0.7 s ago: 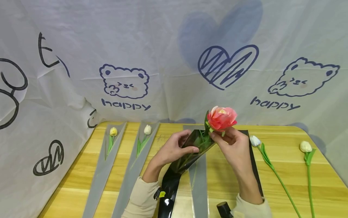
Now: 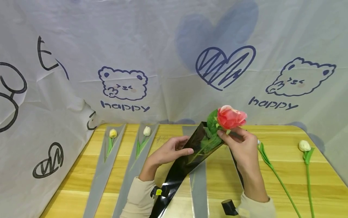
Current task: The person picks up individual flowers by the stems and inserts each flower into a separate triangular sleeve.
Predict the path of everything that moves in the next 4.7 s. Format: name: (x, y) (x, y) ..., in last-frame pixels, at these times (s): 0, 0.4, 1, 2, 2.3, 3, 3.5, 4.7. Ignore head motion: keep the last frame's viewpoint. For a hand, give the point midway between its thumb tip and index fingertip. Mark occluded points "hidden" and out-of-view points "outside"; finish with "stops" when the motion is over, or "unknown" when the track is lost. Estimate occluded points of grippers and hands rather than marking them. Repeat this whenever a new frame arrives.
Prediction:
pink rose: (212, 137) (211, 137) (206, 143) (191, 131) (185, 132) (190, 142) (191, 145) (165, 149)
black triangular sleeve: (182, 167) (177, 163) (175, 166) (176, 163) (177, 163) (174, 158) (177, 160) (161, 169)
left hand: (192, 143) (191, 142) (195, 145) (191, 134) (193, 136) (193, 140) (198, 141) (170, 135)
right hand: (217, 129) (218, 129) (213, 134) (208, 132) (207, 131) (221, 124) (212, 130) (257, 130)

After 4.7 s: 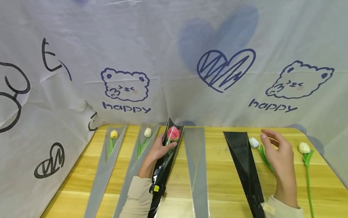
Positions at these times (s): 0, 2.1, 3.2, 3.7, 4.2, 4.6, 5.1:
black triangular sleeve: (164, 168) (164, 156) stops
grey translucent triangular sleeve: (197, 171) (194, 167) (187, 162) (188, 162) (186, 164) (185, 165) (183, 166)
blue-white tulip: (270, 168) (275, 167) (251, 143) (247, 136) (247, 133) (268, 121) (276, 119)
left hand: (171, 137) (191, 154) (184, 134) (184, 134) (186, 134) (189, 138) (193, 142)
right hand: (257, 131) (267, 162) (244, 135) (240, 133) (240, 129) (252, 122) (258, 120)

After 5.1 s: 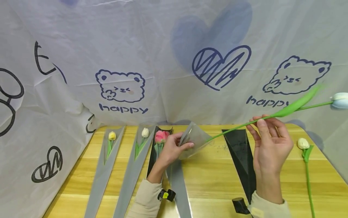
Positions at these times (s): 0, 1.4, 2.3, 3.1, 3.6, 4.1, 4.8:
grey translucent triangular sleeve: (177, 167) (175, 168) (175, 168) (177, 167) (183, 166) (188, 162) (189, 160)
blue-white tulip: (266, 118) (220, 128) (207, 145) (204, 145) (202, 148) (207, 147) (201, 150)
left hand: (190, 141) (193, 140) (200, 145) (199, 142) (201, 145) (200, 150) (201, 147)
right hand: (254, 118) (215, 129) (206, 141) (218, 131) (216, 132) (225, 131) (216, 140)

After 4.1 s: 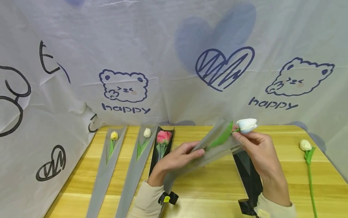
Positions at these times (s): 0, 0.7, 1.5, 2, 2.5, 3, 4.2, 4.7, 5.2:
grey translucent triangular sleeve: (190, 162) (197, 161) (198, 162) (214, 157) (199, 156) (199, 156) (195, 169) (190, 167) (190, 167)
blue-white tulip: (209, 147) (203, 151) (198, 140) (207, 141) (197, 141) (197, 143) (189, 159) (188, 135) (188, 135)
black triangular sleeve: (248, 171) (248, 171) (248, 171) (248, 171) (248, 171) (248, 171) (248, 171) (252, 172) (236, 171)
left hand: (203, 150) (204, 148) (197, 135) (193, 137) (186, 129) (191, 137) (187, 144) (231, 150) (230, 149)
right hand: (228, 131) (219, 141) (215, 134) (218, 130) (207, 136) (207, 137) (299, 152) (308, 167) (303, 173)

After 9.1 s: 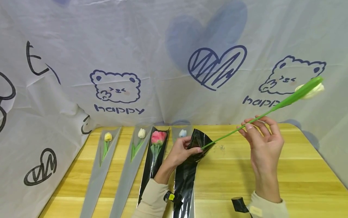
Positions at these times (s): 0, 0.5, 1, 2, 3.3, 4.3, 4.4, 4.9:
cream white tulip: (263, 115) (266, 115) (235, 121) (209, 142) (206, 143) (203, 143) stops
right hand: (246, 120) (246, 120) (226, 125) (207, 139) (226, 127) (219, 126) (219, 126) (217, 127)

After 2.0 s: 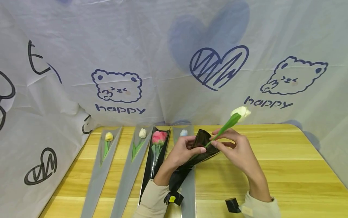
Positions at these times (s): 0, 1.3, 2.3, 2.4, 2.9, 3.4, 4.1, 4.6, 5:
black triangular sleeve: (183, 170) (181, 168) (182, 168) (182, 168) (184, 168) (186, 167) (189, 169) (187, 162) (202, 159)
cream white tulip: (210, 142) (208, 144) (205, 143) (205, 143) (204, 142) (202, 148) (202, 151) (191, 145) (207, 139)
left hand: (203, 143) (201, 146) (203, 147) (203, 147) (205, 148) (206, 146) (207, 148) (196, 134) (191, 133)
right hand: (209, 139) (227, 127) (221, 126) (220, 126) (218, 127) (215, 131) (215, 135) (213, 136) (219, 129)

